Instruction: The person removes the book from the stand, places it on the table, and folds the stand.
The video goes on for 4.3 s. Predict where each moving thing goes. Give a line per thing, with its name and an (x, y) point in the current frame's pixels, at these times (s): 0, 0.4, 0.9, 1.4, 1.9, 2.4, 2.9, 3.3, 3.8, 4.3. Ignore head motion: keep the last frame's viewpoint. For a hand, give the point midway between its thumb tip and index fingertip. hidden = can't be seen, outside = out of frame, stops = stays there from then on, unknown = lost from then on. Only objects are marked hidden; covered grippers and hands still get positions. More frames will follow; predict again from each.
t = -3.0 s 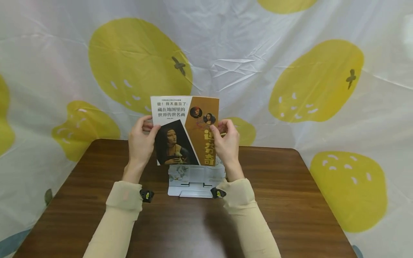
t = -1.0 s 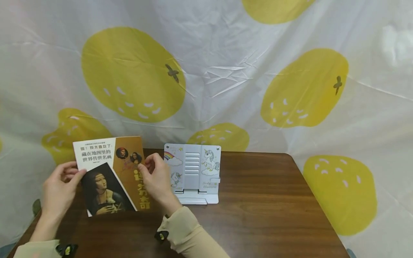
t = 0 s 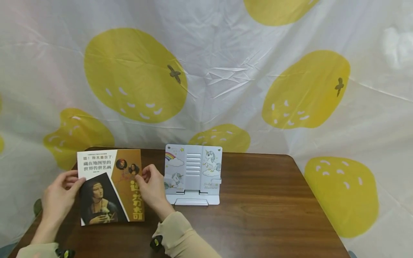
art book with portrait cover: (111, 186) (112, 188) (113, 190) (115, 190) (115, 192) (117, 197) stops
left hand: (90, 172) (93, 173) (94, 174) (98, 174) (99, 177) (100, 182) (101, 185) (104, 185) (107, 184) (111, 180)
right hand: (146, 173) (147, 173) (147, 173) (148, 173) (151, 177) (153, 182) (152, 183) (150, 184) (144, 182) (148, 182)

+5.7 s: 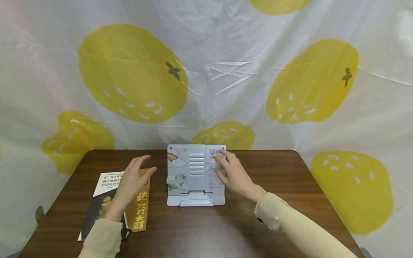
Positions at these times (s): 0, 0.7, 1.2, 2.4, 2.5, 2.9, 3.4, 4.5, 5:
left hand: (159, 160) (175, 152) (178, 149) (182, 146) (183, 146) (188, 148) (197, 150) (201, 155) (202, 159)
right hand: (216, 161) (220, 144) (220, 144) (222, 147) (224, 148) (226, 154) (222, 162) (208, 172) (205, 172)

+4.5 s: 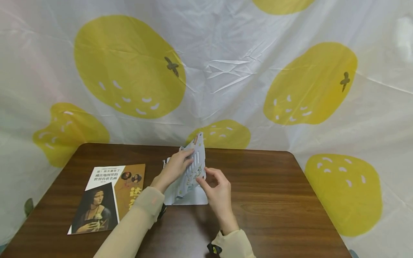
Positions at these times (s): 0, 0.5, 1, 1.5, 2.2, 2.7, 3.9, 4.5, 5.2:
left hand: (197, 153) (197, 157) (197, 157) (193, 164) (192, 172) (194, 176) (192, 179) (192, 180) (187, 177)

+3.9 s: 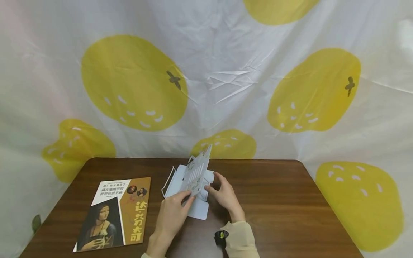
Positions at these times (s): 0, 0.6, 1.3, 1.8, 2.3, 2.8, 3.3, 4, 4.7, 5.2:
left hand: (197, 190) (196, 192) (192, 188) (183, 185) (179, 183) (179, 183) (179, 183) (183, 184) (196, 190) (201, 195)
right hand: (212, 176) (204, 186) (206, 185) (203, 185) (194, 185) (190, 187) (193, 186) (201, 178) (210, 163) (215, 161)

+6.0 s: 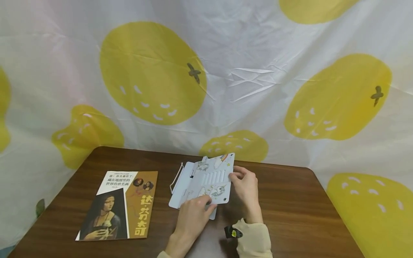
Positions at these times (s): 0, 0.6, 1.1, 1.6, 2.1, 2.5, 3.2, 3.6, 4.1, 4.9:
left hand: (215, 201) (219, 201) (196, 184) (188, 174) (181, 172) (181, 172) (181, 172) stops
right hand: (233, 168) (235, 172) (236, 176) (237, 180) (236, 181) (236, 181) (235, 181) (232, 183) stops

